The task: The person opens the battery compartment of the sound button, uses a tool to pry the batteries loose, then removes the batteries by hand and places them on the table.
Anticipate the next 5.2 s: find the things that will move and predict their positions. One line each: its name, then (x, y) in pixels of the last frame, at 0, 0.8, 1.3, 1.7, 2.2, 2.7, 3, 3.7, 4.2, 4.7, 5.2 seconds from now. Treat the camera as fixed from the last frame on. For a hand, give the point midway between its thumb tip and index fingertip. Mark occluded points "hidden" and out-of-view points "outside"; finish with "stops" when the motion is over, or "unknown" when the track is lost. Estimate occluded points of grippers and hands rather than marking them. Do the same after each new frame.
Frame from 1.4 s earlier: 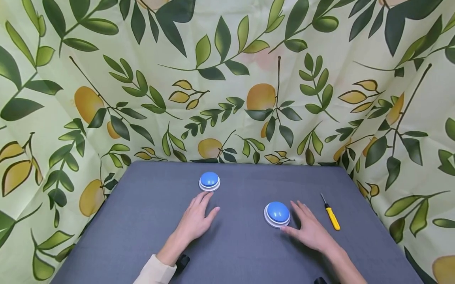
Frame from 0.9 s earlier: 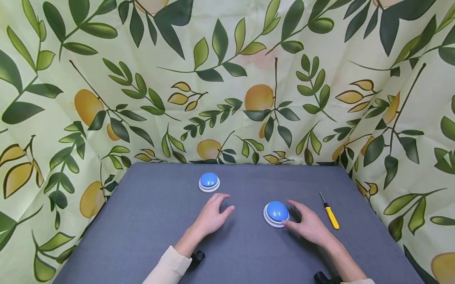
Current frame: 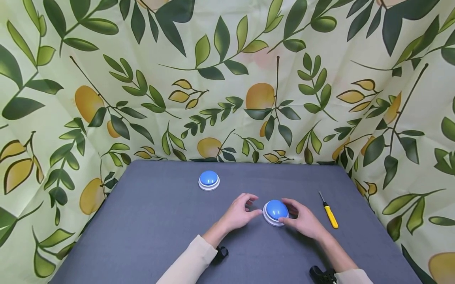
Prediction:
blue and white sound button: (276, 212) (276, 213) (276, 213) (272, 209) (264, 209) (257, 210) (253, 209) (244, 207) (243, 199) stops
left hand: (263, 207) (276, 213) (275, 213) (272, 209) (264, 208) (255, 210) (250, 210) (242, 209) (240, 200) (238, 195) (239, 193)
right hand: (283, 211) (283, 213) (282, 213) (279, 208) (271, 208) (263, 210) (259, 208) (251, 205) (252, 198) stops

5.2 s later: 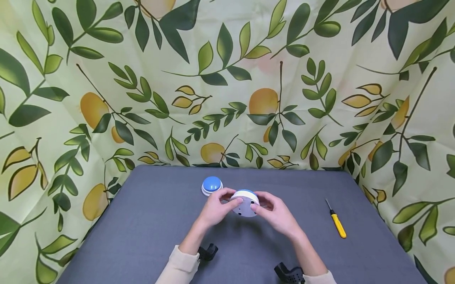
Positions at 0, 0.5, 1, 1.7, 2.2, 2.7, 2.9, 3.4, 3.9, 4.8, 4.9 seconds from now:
left hand: (242, 199) (244, 201) (244, 203) (246, 202) (251, 203) (254, 204) (253, 203) (253, 205) (256, 207) stops

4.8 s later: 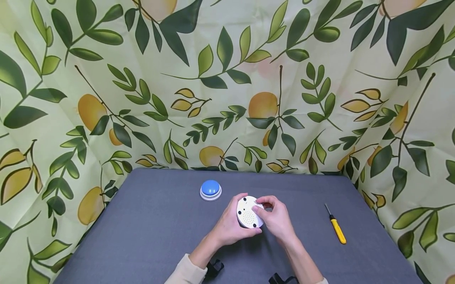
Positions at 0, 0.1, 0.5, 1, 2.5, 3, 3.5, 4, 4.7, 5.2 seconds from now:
white battery cover: hidden hidden hidden hidden (248, 201) (256, 197) (261, 190) (261, 191) (261, 195) (262, 195)
right hand: (257, 207) (258, 208) (256, 209) (256, 208) (255, 205) (265, 198) (269, 189) (268, 188) (268, 193) (274, 193)

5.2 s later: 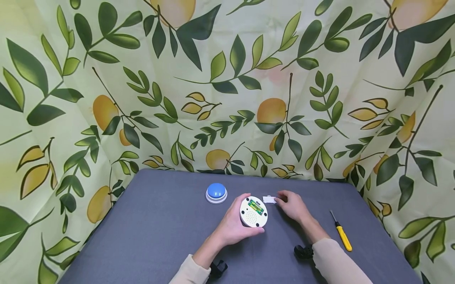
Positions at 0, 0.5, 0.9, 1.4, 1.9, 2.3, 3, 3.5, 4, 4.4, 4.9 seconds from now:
yellow-handled screwdriver: (341, 231) (341, 231) (341, 231) (341, 231) (342, 230) (341, 230) (346, 226) (339, 220) (321, 212) (312, 207) (302, 202)
right hand: (280, 198) (292, 204) (311, 214) (336, 227) (344, 237) (349, 238) (351, 229) (343, 219) (326, 211) (316, 205) (306, 200)

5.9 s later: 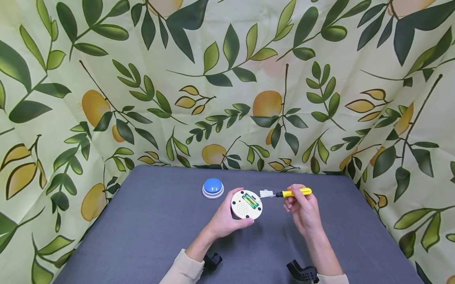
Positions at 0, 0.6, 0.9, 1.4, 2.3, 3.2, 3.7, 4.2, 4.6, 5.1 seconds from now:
blue and white sound button: (247, 206) (247, 206) (248, 208) (249, 210) (244, 206) (243, 204) (245, 207) (247, 208) (250, 210) (253, 214)
yellow-handled screwdriver: (287, 193) (286, 197) (285, 199) (284, 202) (284, 202) (284, 201) (284, 197) (279, 190) stops
left hand: (251, 206) (250, 206) (253, 210) (254, 211) (249, 206) (248, 205) (250, 207) (251, 208) (255, 210) (258, 215)
right hand: (295, 190) (290, 194) (288, 195) (287, 198) (287, 202) (290, 201) (290, 196) (282, 191) stops

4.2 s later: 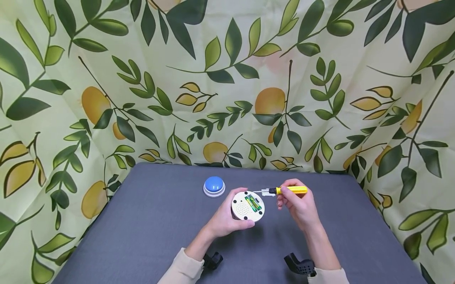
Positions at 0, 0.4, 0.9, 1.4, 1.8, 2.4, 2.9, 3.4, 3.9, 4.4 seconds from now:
blue and white sound button: (248, 207) (251, 210) (254, 214) (256, 217) (256, 218) (256, 219) (257, 220) (255, 217) (252, 213) (251, 212)
yellow-handled screwdriver: (281, 190) (279, 191) (280, 193) (279, 195) (278, 195) (278, 195) (277, 195) (281, 193) (289, 190) (296, 195)
left hand: (252, 208) (256, 210) (259, 215) (261, 218) (261, 219) (261, 220) (262, 221) (261, 219) (257, 213) (257, 213)
right hand: (285, 191) (283, 190) (283, 190) (283, 191) (282, 190) (282, 190) (281, 190) (286, 188) (296, 186) (302, 192)

